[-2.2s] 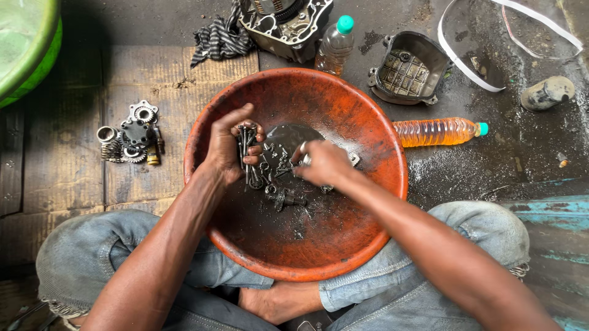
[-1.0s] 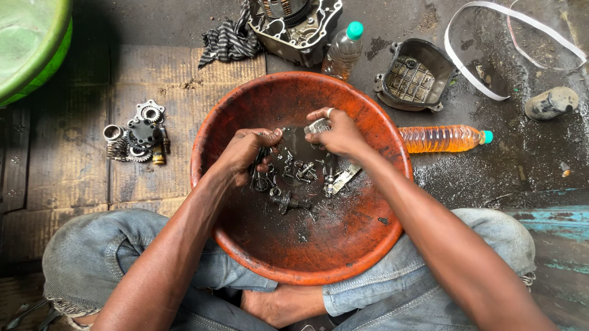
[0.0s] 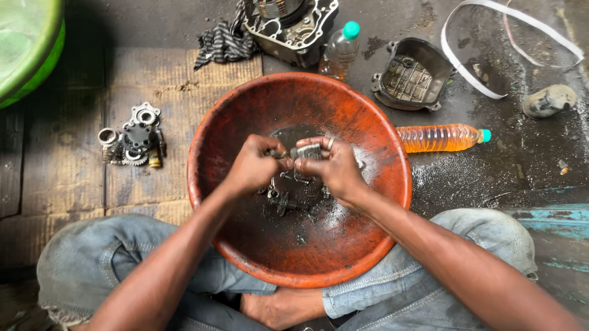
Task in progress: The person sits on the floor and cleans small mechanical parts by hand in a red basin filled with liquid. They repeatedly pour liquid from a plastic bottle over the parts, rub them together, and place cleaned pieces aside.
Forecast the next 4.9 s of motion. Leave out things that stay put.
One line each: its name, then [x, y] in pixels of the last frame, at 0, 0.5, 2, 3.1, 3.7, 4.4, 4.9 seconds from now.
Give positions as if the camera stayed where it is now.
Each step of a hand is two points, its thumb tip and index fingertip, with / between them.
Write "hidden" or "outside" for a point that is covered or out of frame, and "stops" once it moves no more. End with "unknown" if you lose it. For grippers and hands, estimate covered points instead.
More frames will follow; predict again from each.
clear plastic squirt bottle with teal cap, partly filled: [339, 52] [339, 52] [346, 70] [363, 127] [366, 129] [391, 108] [395, 107]
bunch of long metal bolts: [279, 158] [278, 163] [258, 163] [274, 173] stops
small brush head with metal ferrule: [307, 153] [308, 158] [326, 192] stops
left hand: [284, 161]/[280, 164] [286, 166]/[284, 170] [250, 119]/[262, 135] [266, 131]/[287, 149] [260, 125]/[282, 145] stops
right hand: [301, 163]/[300, 146] [299, 166]/[296, 152] [361, 48]/[348, 66] [351, 117]/[361, 115] [364, 108]/[367, 107] [387, 90]/[393, 93] [386, 89]/[393, 94]

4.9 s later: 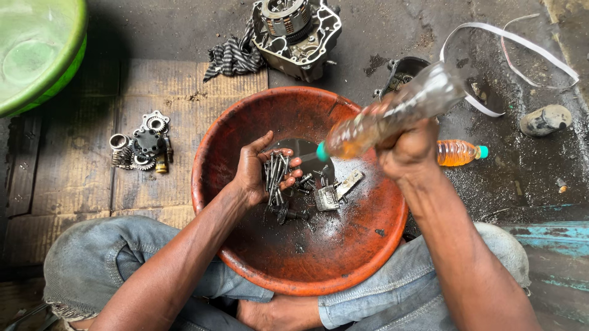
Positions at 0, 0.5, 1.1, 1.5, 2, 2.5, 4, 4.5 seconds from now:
clear plastic squirt bottle with teal cap, partly filled: [388, 115] [399, 108] [385, 120] [401, 107] [379, 125] [368, 132] [351, 132] [366, 119]
left hand: [268, 131]/[288, 152] [267, 132]/[288, 153] [267, 129]/[289, 152] [266, 129]/[287, 151] [258, 126]/[279, 145] [256, 126]/[277, 144] [257, 127]/[275, 145] [267, 131]/[284, 152]
right hand: [384, 100]/[391, 105] [400, 91]/[404, 104] [389, 100]/[396, 101] [388, 91]/[394, 100] [380, 107]/[381, 106] [358, 123]/[365, 120] [332, 130]/[346, 123] [357, 104]/[360, 108]

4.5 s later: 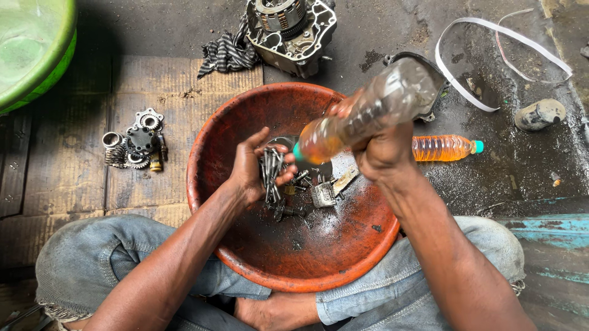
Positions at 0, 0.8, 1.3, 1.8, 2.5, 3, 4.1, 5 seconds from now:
clear plastic squirt bottle with teal cap, partly filled: [364, 115] [375, 67] [355, 68] [355, 68] [346, 73] [356, 68] [363, 74] [363, 74]
bunch of long metal bolts: [271, 172] [297, 153] [288, 149] [309, 135] [304, 113] [306, 115] [335, 138] [146, 111]
left hand: [264, 129]/[282, 150] [312, 114]/[299, 141] [296, 109]/[290, 137] [333, 109]/[315, 137] [328, 88]/[317, 111] [327, 80]/[311, 110] [359, 127]/[349, 139] [162, 84]/[156, 99]
right hand: [354, 101]/[357, 105] [392, 71]/[389, 69] [371, 84]/[368, 83] [359, 96]/[360, 84] [341, 82]/[356, 79] [356, 99]/[367, 90] [341, 144]/[324, 135] [332, 159]/[332, 145]

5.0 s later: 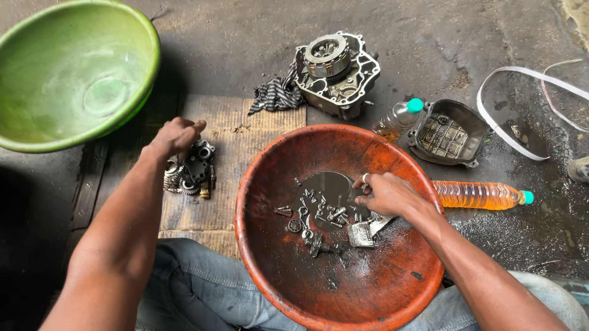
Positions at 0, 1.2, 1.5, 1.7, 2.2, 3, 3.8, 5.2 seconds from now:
bunch of long metal bolts: [186, 147] [172, 154] stops
handful of short bolts and screws: hidden hidden hidden hidden [325, 214] [303, 207] [293, 203] [295, 206]
left hand: [202, 123]/[195, 135] [308, 220]/[323, 206] [319, 219]/[336, 201] [313, 219]/[329, 211] [319, 224]/[322, 215] [303, 190]/[314, 200] [299, 181]/[305, 187] [301, 180]/[303, 193]
right hand: [357, 202]/[358, 186] [347, 214]/[328, 203] [352, 207]/[339, 201] [355, 203]/[357, 204] [350, 215]/[341, 201] [331, 200]/[330, 196] [366, 218]/[366, 219] [368, 230]/[362, 224]

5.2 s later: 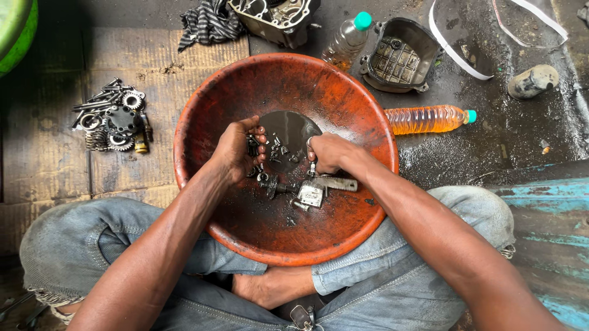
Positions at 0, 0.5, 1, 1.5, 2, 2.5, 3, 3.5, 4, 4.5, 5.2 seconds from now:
handful of short bolts and screws: [252, 146] [255, 149] [229, 134] [232, 138] [217, 132] [230, 138] [213, 130] [210, 130] [229, 140] [220, 132] [232, 137]
left hand: [256, 117]/[259, 130] [256, 123]/[265, 136] [225, 108]/[231, 119] [230, 109]/[236, 121] [210, 110]/[218, 115] [235, 114]/[239, 127] [199, 101]/[205, 101] [206, 99]/[213, 111] [222, 110]/[231, 123] [208, 102]/[220, 118] [228, 106]/[234, 122]
right hand: [330, 165]/[324, 159] [299, 142]/[302, 127] [266, 177]/[267, 175] [263, 152]/[263, 153] [262, 171]/[270, 172] [262, 137]/[260, 129] [244, 161]/[250, 154] [241, 168]/[248, 157] [242, 122]/[246, 119] [248, 131]/[241, 123] [261, 126]/[266, 120]

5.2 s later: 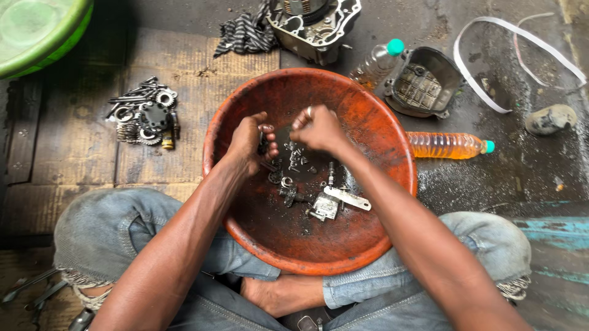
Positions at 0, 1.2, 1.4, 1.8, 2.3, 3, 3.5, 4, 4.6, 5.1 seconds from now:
handful of short bolts and screws: [263, 143] [264, 141] [266, 140] [273, 148] [272, 144] [265, 144] [267, 141] [268, 141] [278, 146] [262, 142]
left hand: [262, 114]/[267, 130] [267, 123]/[273, 124] [268, 114]/[275, 126] [276, 123]/[285, 133] [275, 125]/[283, 128] [273, 122]/[273, 124] [266, 115]/[277, 128] [270, 123]/[279, 128] [274, 124]/[285, 135] [262, 115]/[267, 127]
right hand: [290, 136]/[296, 130] [310, 168]/[310, 165] [313, 168]/[313, 167] [307, 142]/[306, 134] [315, 164]/[315, 155] [300, 161]/[301, 151] [313, 148]/[313, 142] [313, 169]/[307, 158] [304, 135]/[303, 126] [351, 162]/[336, 160]

